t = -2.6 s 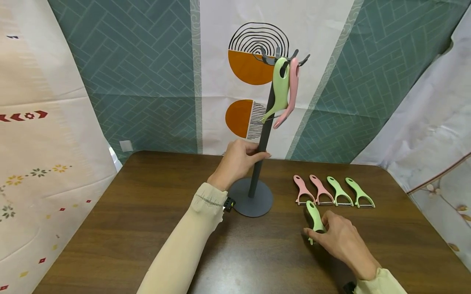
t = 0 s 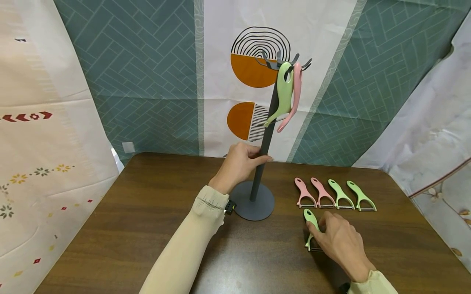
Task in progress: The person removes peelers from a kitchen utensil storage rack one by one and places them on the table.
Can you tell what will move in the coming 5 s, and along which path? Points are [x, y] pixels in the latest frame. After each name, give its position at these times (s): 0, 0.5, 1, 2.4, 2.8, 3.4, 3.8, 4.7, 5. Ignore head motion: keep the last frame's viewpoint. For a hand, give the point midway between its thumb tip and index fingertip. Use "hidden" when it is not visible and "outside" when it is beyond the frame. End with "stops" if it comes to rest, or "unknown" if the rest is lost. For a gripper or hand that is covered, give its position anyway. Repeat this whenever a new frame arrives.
right hand: [312, 225] [313, 210] [311, 195] [307, 176] [309, 172] [310, 169] [309, 166] [307, 153] [307, 151]

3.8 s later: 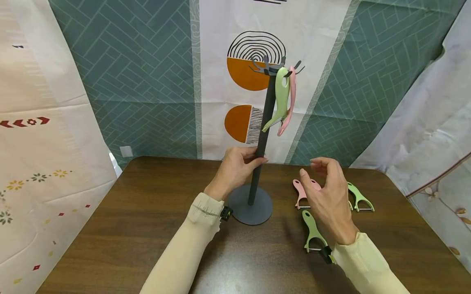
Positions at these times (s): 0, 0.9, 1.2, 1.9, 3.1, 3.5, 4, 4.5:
right hand: [306, 167] [304, 154] [303, 152] [300, 145] [299, 127] [294, 120] [289, 112] [286, 114]

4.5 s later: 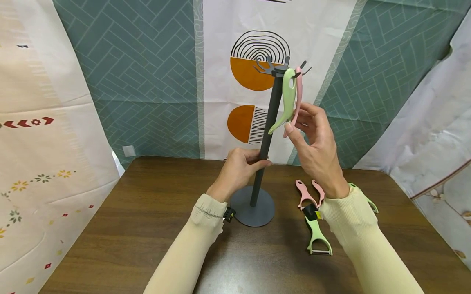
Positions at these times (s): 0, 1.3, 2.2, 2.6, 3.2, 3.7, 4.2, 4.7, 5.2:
pink peeler: [299, 103] [310, 98] [313, 102] [312, 113] [317, 127] [328, 140] [334, 153] [339, 166] [342, 174]
right hand: [290, 115] [306, 110] [305, 113] [303, 123] [309, 136] [319, 150] [327, 163] [332, 175] [334, 185]

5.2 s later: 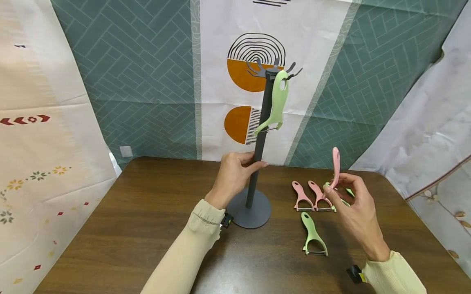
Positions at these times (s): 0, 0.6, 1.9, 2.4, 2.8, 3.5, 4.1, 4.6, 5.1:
pink peeler: [336, 173] [339, 185] [343, 206] [341, 216] [339, 220] [340, 230] [337, 231] stops
left hand: [265, 163] [264, 164] [264, 162] [264, 163] [264, 162] [261, 150] [258, 146] [264, 156] [263, 157]
right hand: [329, 184] [332, 196] [338, 217] [334, 225] [335, 232] [336, 239] [334, 240] [333, 240] [335, 230]

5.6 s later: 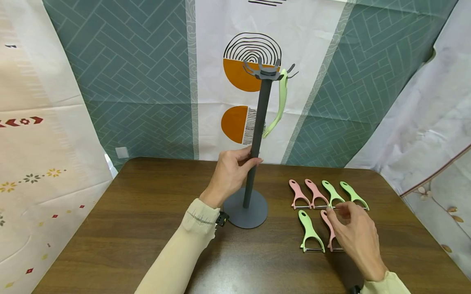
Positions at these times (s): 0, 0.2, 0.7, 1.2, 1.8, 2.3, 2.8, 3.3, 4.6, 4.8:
right hand: [329, 209] [326, 206] [316, 197] [306, 186] [304, 177] [302, 163] [295, 147] [294, 136] [277, 119] [279, 118]

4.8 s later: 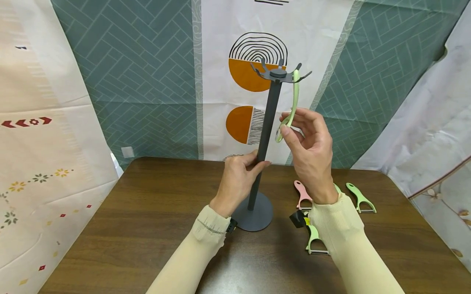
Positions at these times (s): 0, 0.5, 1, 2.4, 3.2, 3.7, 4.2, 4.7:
green peeler: [294, 106] [300, 102] [309, 98] [330, 133] [340, 153] [343, 166] [345, 177] [351, 187]
right hand: [286, 119] [293, 115] [301, 112] [322, 143] [332, 163] [336, 176] [339, 187] [347, 196]

